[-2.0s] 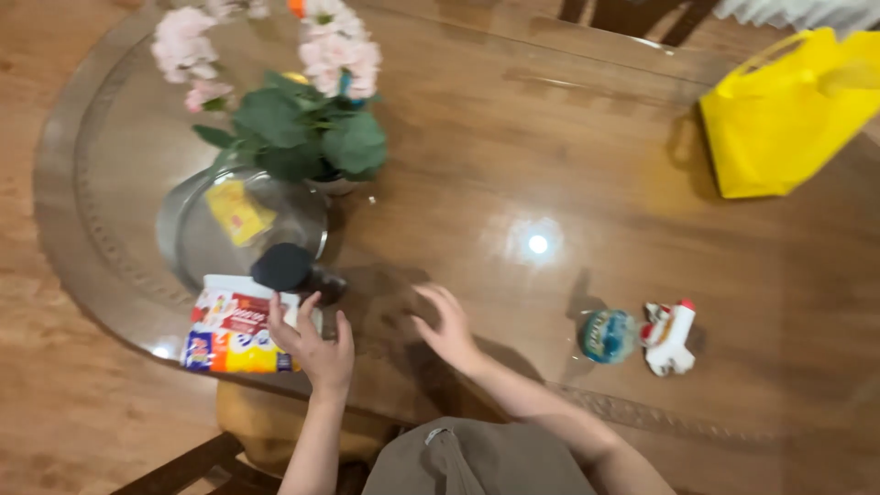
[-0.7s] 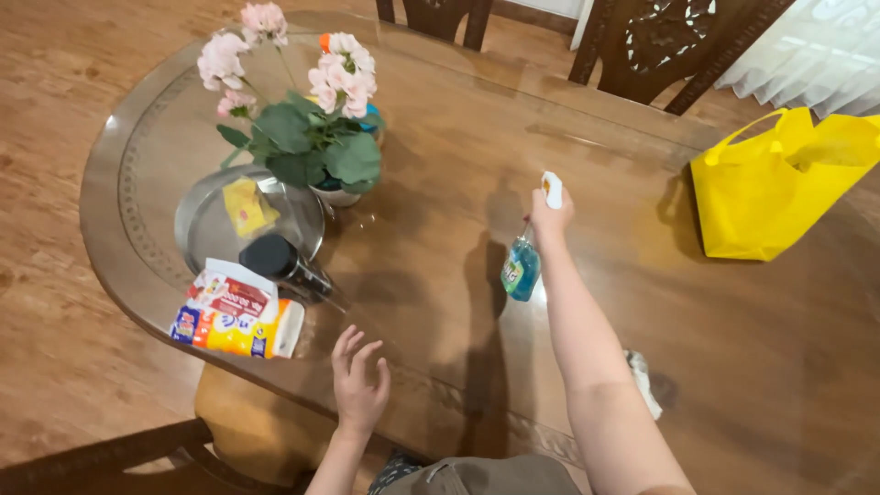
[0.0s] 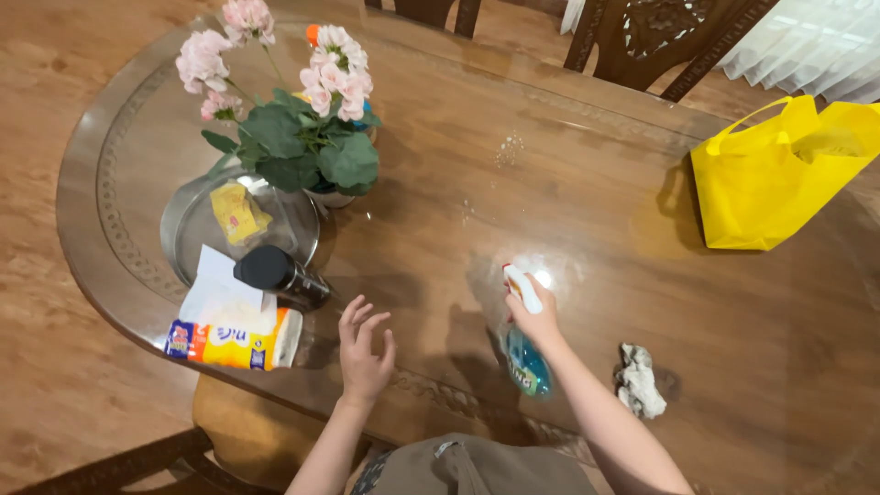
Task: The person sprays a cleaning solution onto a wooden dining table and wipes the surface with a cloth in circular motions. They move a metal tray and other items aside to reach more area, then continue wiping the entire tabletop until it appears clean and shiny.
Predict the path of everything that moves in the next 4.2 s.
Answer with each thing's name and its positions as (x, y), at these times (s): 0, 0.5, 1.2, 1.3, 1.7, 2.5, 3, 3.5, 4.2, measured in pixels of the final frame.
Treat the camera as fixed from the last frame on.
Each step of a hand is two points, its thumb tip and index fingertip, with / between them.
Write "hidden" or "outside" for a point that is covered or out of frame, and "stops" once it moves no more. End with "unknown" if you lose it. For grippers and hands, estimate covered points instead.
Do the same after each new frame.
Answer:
blue spray bottle with white trigger: (527, 344) (579, 451) (668, 336) (678, 340) (722, 438) (768, 323) (731, 325) stops
crumpled white cloth: (638, 381) (638, 381) (638, 381) (638, 381) (638, 381) (638, 381) (618, 341) (415, 402) (508, 348)
left hand: (388, 331)/(386, 316) (420, 382)/(413, 367) (463, 409)/(457, 396) (470, 403)/(466, 391) (496, 382)/(492, 369) (526, 374)/(526, 359) (411, 390)/(403, 374) (339, 376)/(328, 359) (360, 372)/(329, 339)
right hand: (508, 293)/(507, 281) (524, 412)/(516, 399) (677, 279)/(683, 262) (692, 283)/(698, 265) (679, 385)/(664, 367) (773, 303)/(850, 297) (613, 346)/(620, 324) (415, 431)/(402, 418) (502, 365)/(502, 346)

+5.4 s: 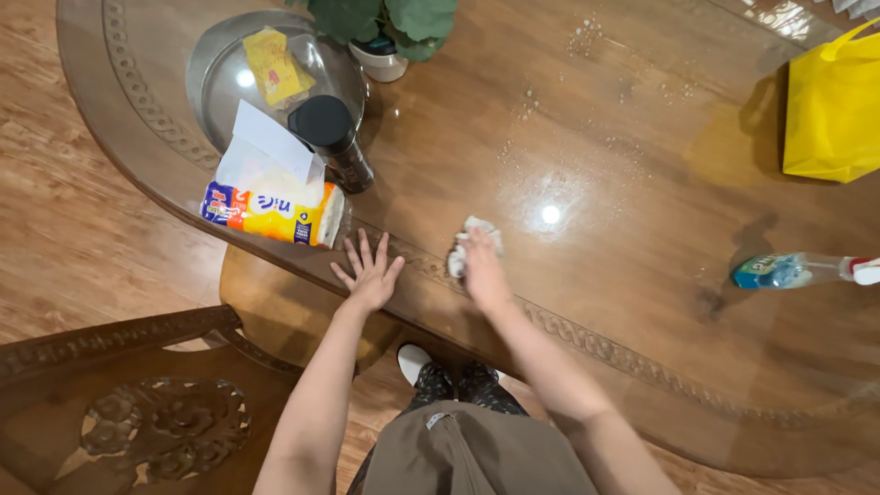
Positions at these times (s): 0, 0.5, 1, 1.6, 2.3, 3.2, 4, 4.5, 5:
crumpled white cloth: (472, 245) (514, 226) (516, 277) (459, 216) (618, 242) (447, 259) (457, 190) (527, 129) (493, 228)
right hand: (471, 268)/(464, 241) (506, 235)/(508, 214) (503, 288)/(493, 275) (463, 233)/(456, 207) (622, 239)/(605, 248) (453, 273)/(444, 260) (466, 199)/(454, 192) (529, 117)/(525, 119) (499, 236)/(492, 242)

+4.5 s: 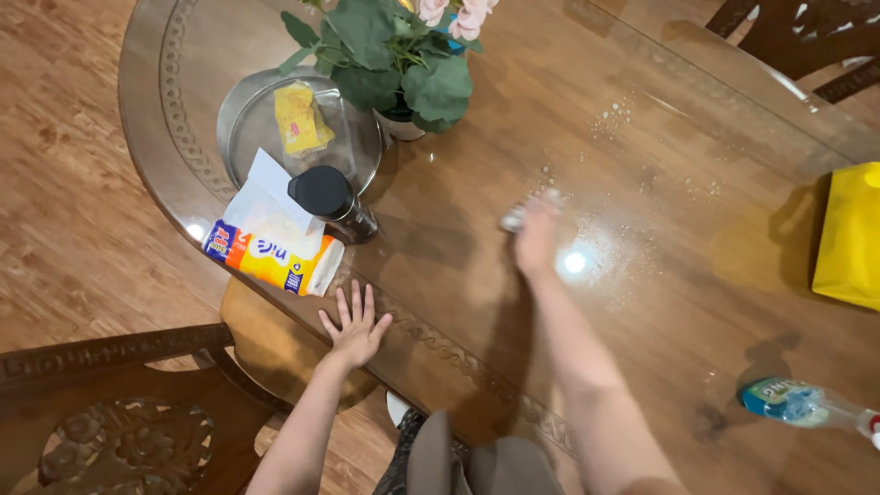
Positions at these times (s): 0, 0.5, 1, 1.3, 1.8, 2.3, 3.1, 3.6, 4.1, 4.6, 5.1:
crumpled white cloth: (525, 214) (476, 315) (376, 329) (484, 291) (445, 380) (359, 361) (377, 298) (381, 372) (424, 392) (358, 359) (505, 457)
left hand: (390, 315)/(368, 282) (384, 314)/(362, 285) (369, 313)/(346, 283) (356, 308)/(344, 283) (364, 309)/(349, 278) (361, 320)/(350, 287) (332, 323)/(332, 289) (329, 328)/(330, 296) (348, 347)/(348, 314) (308, 323)/(283, 289) (333, 340)/(304, 317)
right hand: (529, 203)/(527, 202) (480, 324)/(473, 328) (382, 343)/(370, 319) (481, 302)/(480, 279) (454, 379)/(445, 361) (380, 376)/(374, 349) (379, 307)/(386, 285) (380, 398)/(363, 374) (435, 431)/(406, 400) (369, 400)/(349, 370) outside/(490, 472)

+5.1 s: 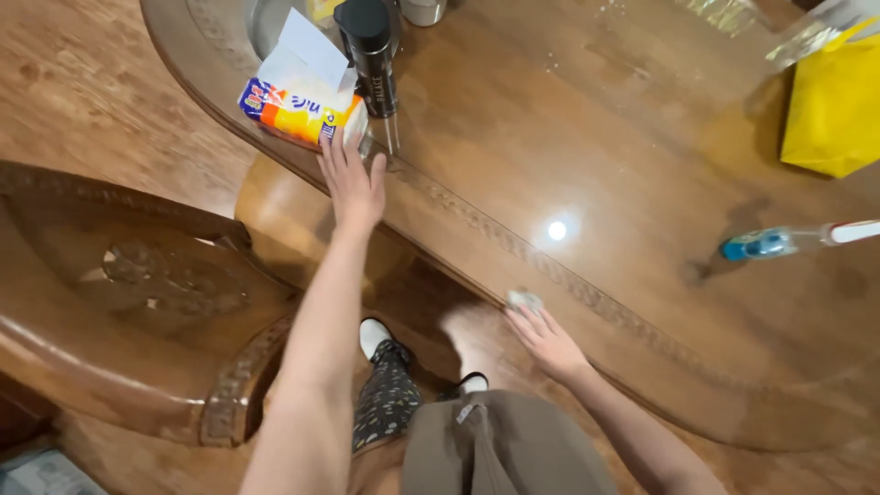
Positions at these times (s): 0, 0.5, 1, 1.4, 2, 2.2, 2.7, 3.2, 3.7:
crumpled white cloth: (524, 304) (473, 262) (365, 166) (478, 251) (561, 243) (481, 227) (679, 221) (554, 139) (604, 53)
left hand: (381, 158)/(355, 133) (379, 288)/(372, 274) (384, 284)/(371, 261) (386, 279)/(376, 256) (394, 272)/(385, 250) (420, 227)/(413, 205) (493, 141)/(492, 106) stops
right hand: (538, 346)/(509, 317) (482, 295)/(458, 271) (369, 199)/(345, 174) (489, 291)/(464, 263) (556, 249)/(566, 234) (483, 249)/(478, 223) (675, 224)/(699, 211) (565, 154)/(555, 136) (603, 62)/(605, 53)

